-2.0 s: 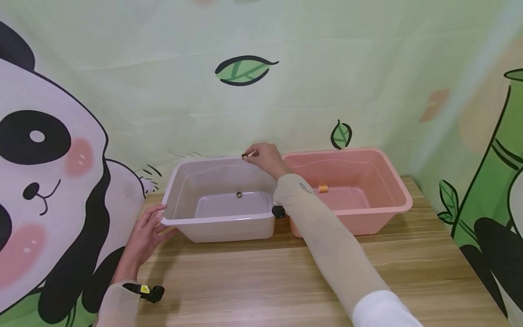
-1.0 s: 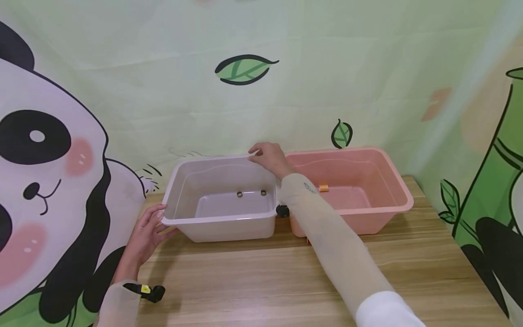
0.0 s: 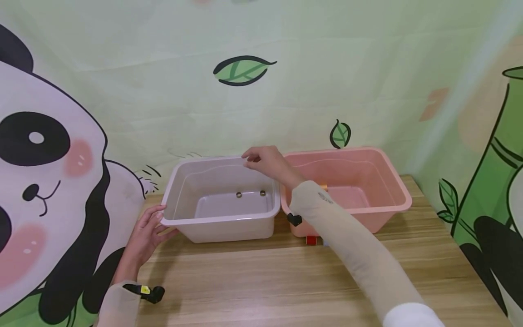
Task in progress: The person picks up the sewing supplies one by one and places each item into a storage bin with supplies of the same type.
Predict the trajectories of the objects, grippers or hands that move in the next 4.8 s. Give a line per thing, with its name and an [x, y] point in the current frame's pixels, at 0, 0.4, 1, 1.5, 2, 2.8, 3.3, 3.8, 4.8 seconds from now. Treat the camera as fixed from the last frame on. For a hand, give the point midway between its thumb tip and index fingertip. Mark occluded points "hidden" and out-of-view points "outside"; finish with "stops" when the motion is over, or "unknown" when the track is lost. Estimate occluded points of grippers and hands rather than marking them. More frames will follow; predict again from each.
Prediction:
right hand: [242, 162] [240, 164] [242, 170] [249, 174] [256, 174] [267, 180] [270, 184] [281, 190] [293, 199]

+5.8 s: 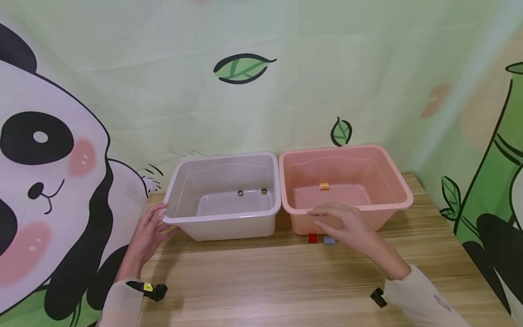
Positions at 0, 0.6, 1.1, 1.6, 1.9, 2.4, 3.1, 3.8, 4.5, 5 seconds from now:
right hand: [306, 215] [318, 225] [325, 231] [326, 233] [327, 233] [327, 236] [323, 237] [319, 239] stops

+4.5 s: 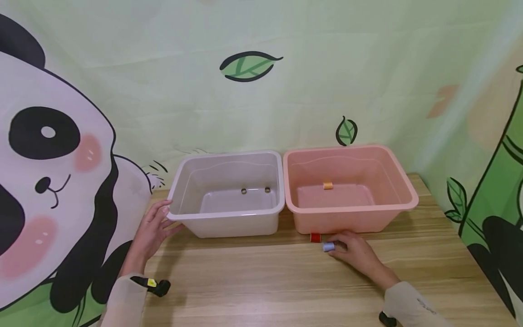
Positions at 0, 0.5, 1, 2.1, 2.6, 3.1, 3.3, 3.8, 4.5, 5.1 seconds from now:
light blue thread spool: [328, 247] [330, 245] [332, 241] [329, 242] [327, 243] [325, 244] [324, 244] [322, 242] [326, 237] [328, 231]
right hand: [319, 240] [321, 239] [321, 236] [320, 237] [318, 239] [316, 240] [315, 240] [314, 237] [318, 233] [319, 228]

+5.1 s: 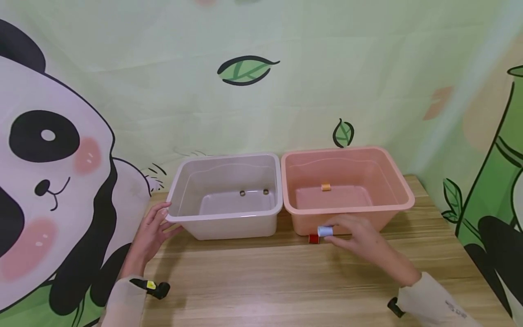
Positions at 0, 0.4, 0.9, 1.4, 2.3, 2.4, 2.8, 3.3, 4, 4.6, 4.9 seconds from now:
light blue thread spool: [325, 232] [325, 228] [326, 223] [326, 220] [327, 214] [327, 213] [327, 213] [329, 208] [330, 204] [332, 200] [332, 199]
right hand: [316, 229] [317, 224] [319, 221] [318, 218] [319, 213] [319, 213] [319, 212] [320, 208] [321, 204] [323, 202] [323, 200]

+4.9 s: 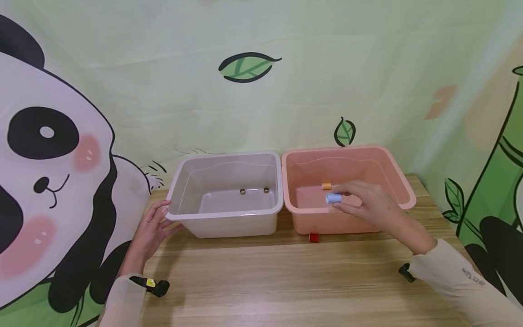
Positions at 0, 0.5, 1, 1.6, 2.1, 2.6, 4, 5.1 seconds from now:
light blue thread spool: [333, 198] [335, 196] [337, 192] [337, 187] [339, 182] [341, 174] [353, 149] [341, 145]
right hand: [325, 199] [326, 196] [326, 193] [329, 187] [330, 183] [333, 175] [341, 154] [337, 150]

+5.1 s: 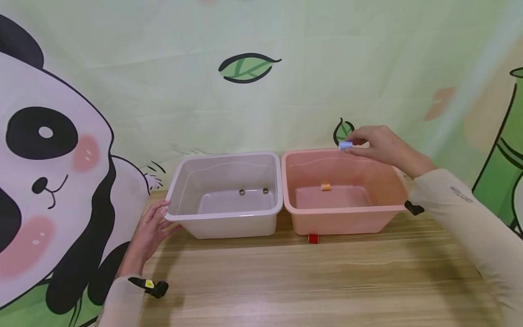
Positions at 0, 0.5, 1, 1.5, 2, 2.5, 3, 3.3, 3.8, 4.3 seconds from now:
light blue thread spool: [346, 145] [344, 142] [344, 143] [346, 146] [347, 149] [342, 151] [358, 193] stops
right hand: [336, 150] [334, 148] [332, 148] [335, 151] [335, 155] [333, 156] [336, 154] [338, 152] [336, 152] [330, 161]

